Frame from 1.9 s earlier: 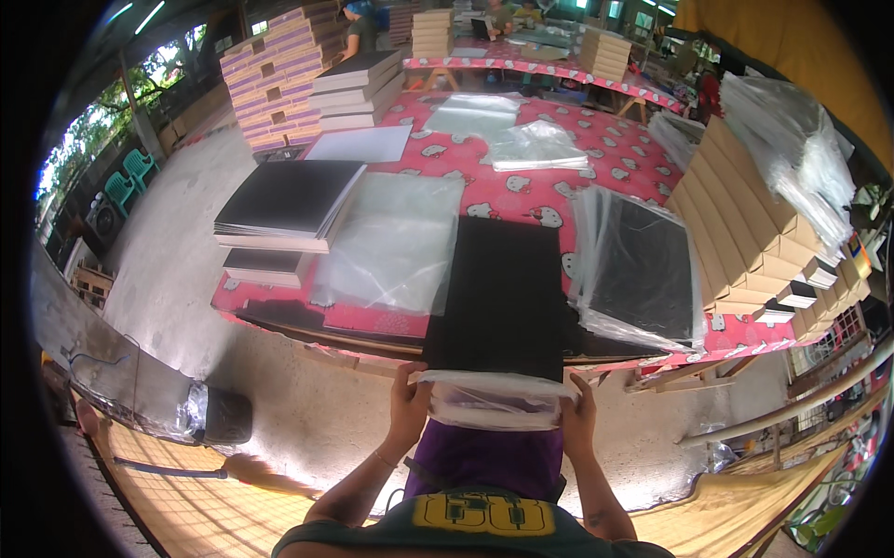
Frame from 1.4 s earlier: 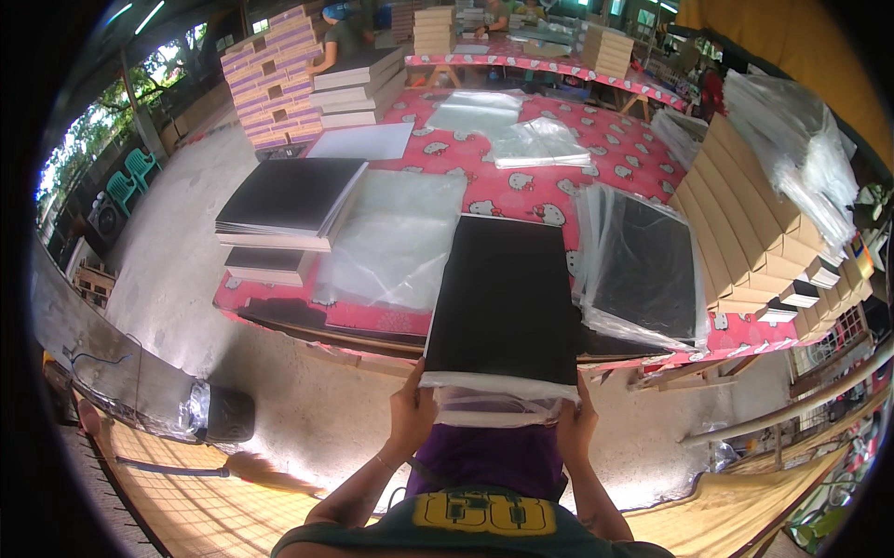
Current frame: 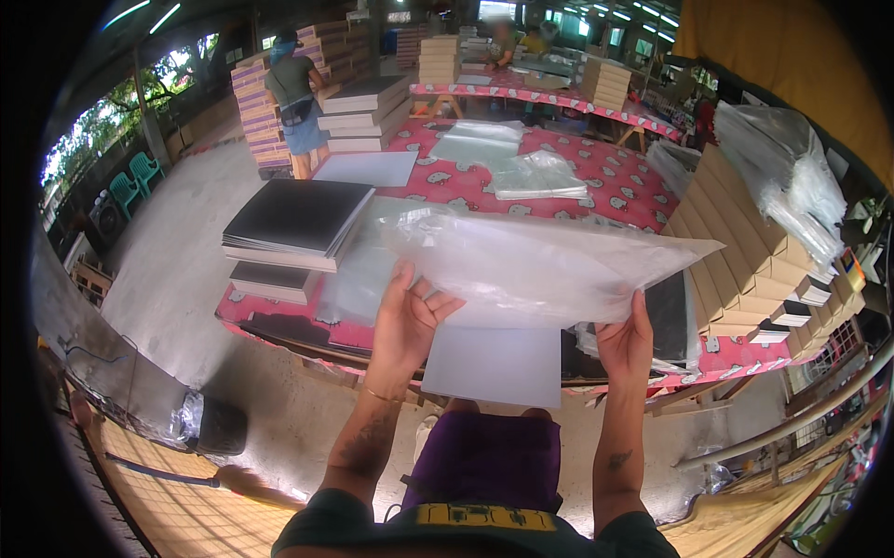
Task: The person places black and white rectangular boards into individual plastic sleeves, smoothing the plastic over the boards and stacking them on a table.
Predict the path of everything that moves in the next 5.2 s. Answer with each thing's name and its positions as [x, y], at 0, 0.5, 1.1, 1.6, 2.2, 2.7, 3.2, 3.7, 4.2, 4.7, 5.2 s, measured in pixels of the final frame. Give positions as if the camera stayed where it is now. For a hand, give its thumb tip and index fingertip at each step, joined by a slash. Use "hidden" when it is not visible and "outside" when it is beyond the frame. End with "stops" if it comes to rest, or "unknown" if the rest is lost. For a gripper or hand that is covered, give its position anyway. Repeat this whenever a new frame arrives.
black and white board: [520, 276] [529, 268] [523, 273] [527, 268] [524, 258] [529, 249] [540, 262] [534, 258] [533, 249] [534, 238] [489, 187]
clear plastic sleeve: [531, 265] [532, 257] [529, 232] [545, 220] [541, 218] [540, 217] [545, 237] [545, 234] [540, 229] [535, 231] [490, 183]
left hand: [406, 271]/[422, 255] [414, 262]/[480, 249] [374, 243]/[418, 190] [371, 190]/[424, 151] [404, 191]/[434, 174] [425, 240]/[438, 230] [398, 237]/[450, 199] [372, 222]/[415, 187] [422, 263]/[440, 258] [444, 296]/[443, 292] [432, 262]/[432, 266]
right hand: [644, 295]/[631, 275] [635, 284]/[627, 272] [632, 292]/[624, 282] [634, 291]/[626, 282] [632, 292]/[620, 278] [624, 293]/[619, 280] [630, 290]/[624, 282] [623, 299]/[618, 288] [615, 306]/[612, 294] [579, 340]/[575, 342] [612, 331]/[595, 320]

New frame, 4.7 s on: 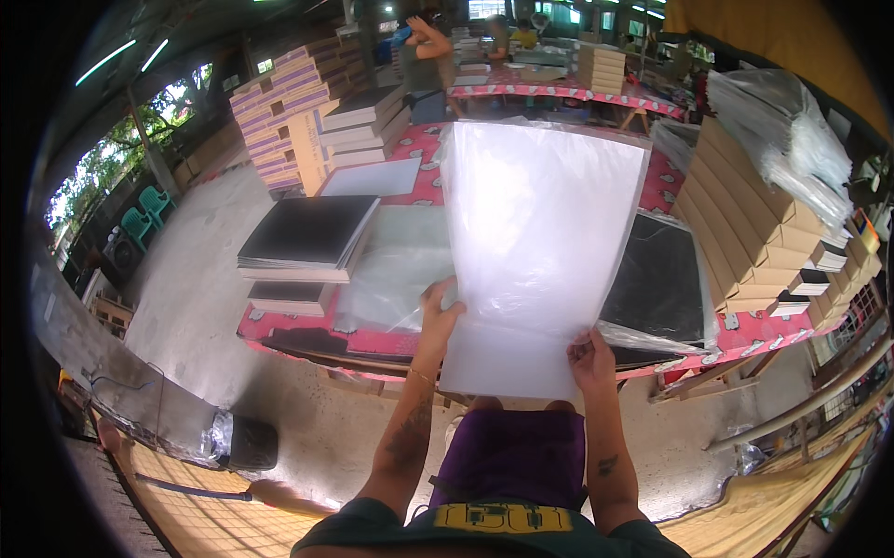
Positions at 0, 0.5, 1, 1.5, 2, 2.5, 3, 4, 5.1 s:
black and white board: [538, 230] [485, 185] [570, 209] [571, 221] [611, 230] [659, 267] [643, 274] stops
clear plastic sleeve: [538, 223] [485, 180] [570, 209] [572, 218] [611, 230] [659, 267] [643, 274] stops
clear plastic sleeve: hidden hidden hidden hidden hidden hidden [406, 272] [410, 274] [508, 356]
left hand: [455, 295]/[455, 292] [438, 263]/[438, 267] [504, 333]/[504, 271] [503, 291]/[492, 255] [526, 309]/[525, 301] [595, 308]/[597, 300] [587, 334]/[586, 308] [442, 302]/[441, 304] [490, 348]/[490, 343]
right hand: [594, 328]/[590, 331] [625, 316]/[608, 307] [656, 298]/[645, 286] [650, 311]/[640, 299] [672, 320]/[664, 306] [709, 330]/[712, 319] [575, 414]/[583, 407] [544, 450]/[532, 442] [532, 366]/[534, 358]

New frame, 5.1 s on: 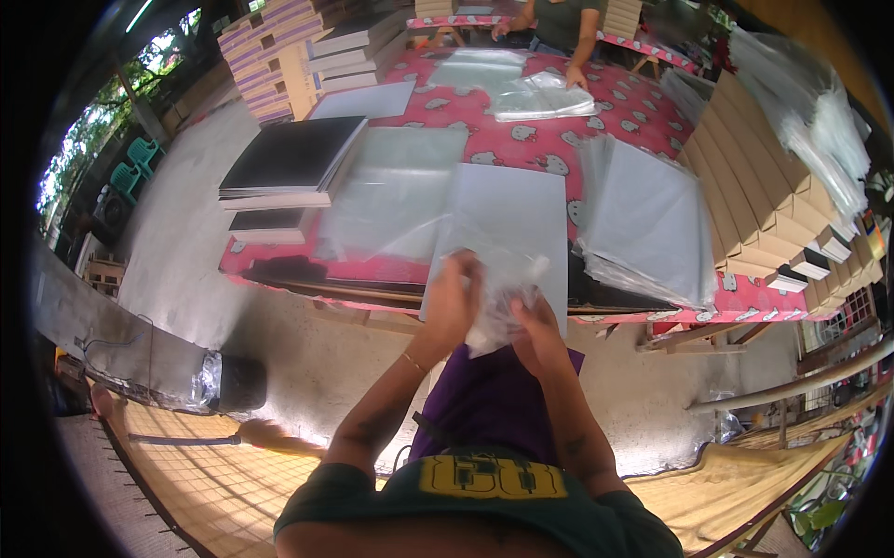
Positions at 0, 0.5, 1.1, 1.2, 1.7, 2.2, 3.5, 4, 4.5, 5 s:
black and white board: [506, 237] [506, 237] [506, 237] [506, 237] [506, 237] [501, 245] [489, 152] [659, 201] stops
clear plastic sleeve: [496, 286] [488, 329] [518, 341] [475, 317] [497, 322] [487, 335] [491, 139] [663, 193] [663, 202] [658, 196]
left hand: [477, 277]/[477, 270] [476, 294]/[483, 282] [458, 325]/[460, 315] [446, 275]/[448, 285] [434, 330]/[435, 338] [420, 334]/[422, 305] [424, 229]/[425, 228] [587, 224]/[588, 218] [613, 266]/[608, 249] [446, 228]/[441, 208]
right hand: [521, 300]/[524, 291] [535, 316]/[517, 295] [616, 314]/[596, 295] [586, 338]/[568, 324] [618, 313]/[598, 316] [565, 350]/[572, 320] [562, 231]/[569, 221] [708, 275]/[713, 263] [683, 296]/[697, 290] [632, 279]/[657, 254]

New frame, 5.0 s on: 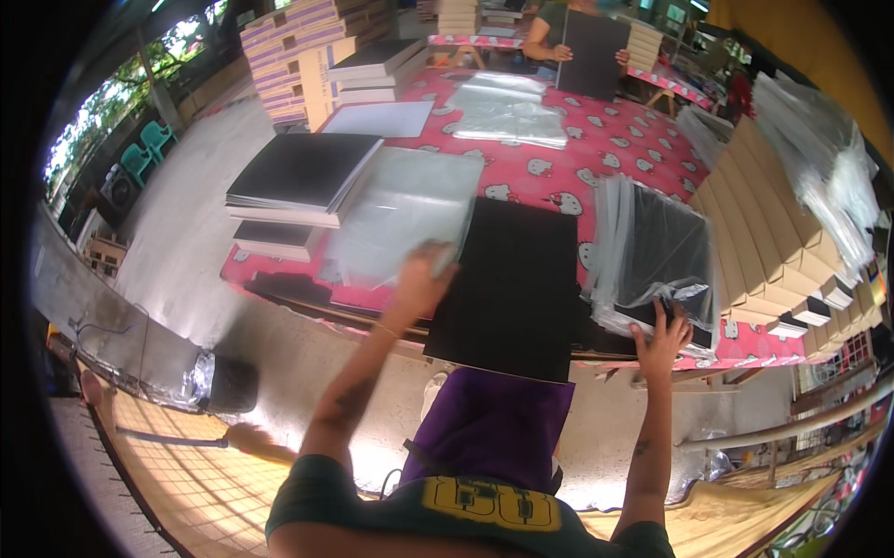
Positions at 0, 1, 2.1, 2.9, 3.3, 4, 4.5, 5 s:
black and white board: [510, 286] [510, 286] [510, 286] [510, 286] [510, 286] [510, 286] [509, 292] [522, 341]
clear plastic sleeve: [405, 216] [572, 331] [527, 332] [553, 263] [495, 368] [495, 361] [487, 390] [507, 401]
clear plastic sleeve: hidden [409, 261] [400, 229] stops
left hand: [453, 265]/[450, 244] [318, 238]/[322, 232] [460, 301]/[455, 293] [446, 296]/[428, 281] [445, 310]/[454, 327] [417, 324]/[429, 326] [413, 373]/[422, 345] [375, 354]/[376, 326]
right hand: [635, 325]/[661, 301] [695, 347]/[682, 326] [592, 340]/[596, 310] [619, 355]/[629, 347] [574, 400]/[562, 397] [594, 387]/[578, 385] [558, 400]/[570, 374] [648, 417]/[643, 373]

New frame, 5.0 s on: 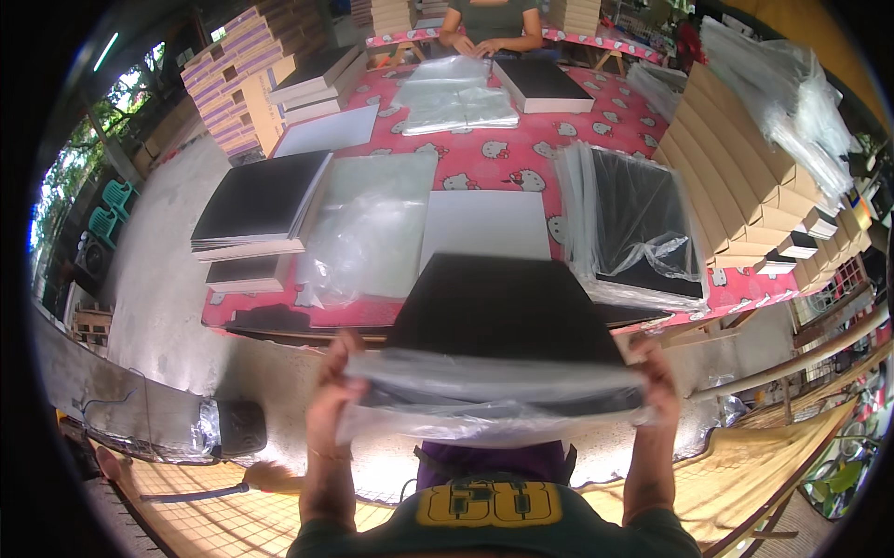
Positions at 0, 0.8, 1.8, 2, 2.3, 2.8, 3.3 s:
black and white board: [499, 335] [487, 178] [647, 223] [638, 223] stops
clear plastic sleeve: [496, 398] [489, 174] [648, 223] [638, 223] stops
clear plastic sleeve: [363, 240] [363, 240] [363, 240] [363, 240] [363, 240] [439, 266] [440, 288]
left hand: [359, 372]/[354, 343] [421, 263]/[423, 263] [605, 277]/[608, 266] [595, 284]/[597, 273] [425, 256]/[423, 236] [447, 254]/[436, 275] [430, 269]/[426, 272]
right hand: [649, 387]/[635, 341] [569, 268]/[567, 263] [701, 255]/[714, 245] [640, 249]/[653, 231] [639, 256]/[654, 237] [475, 268]/[463, 260] [540, 275]/[533, 272]

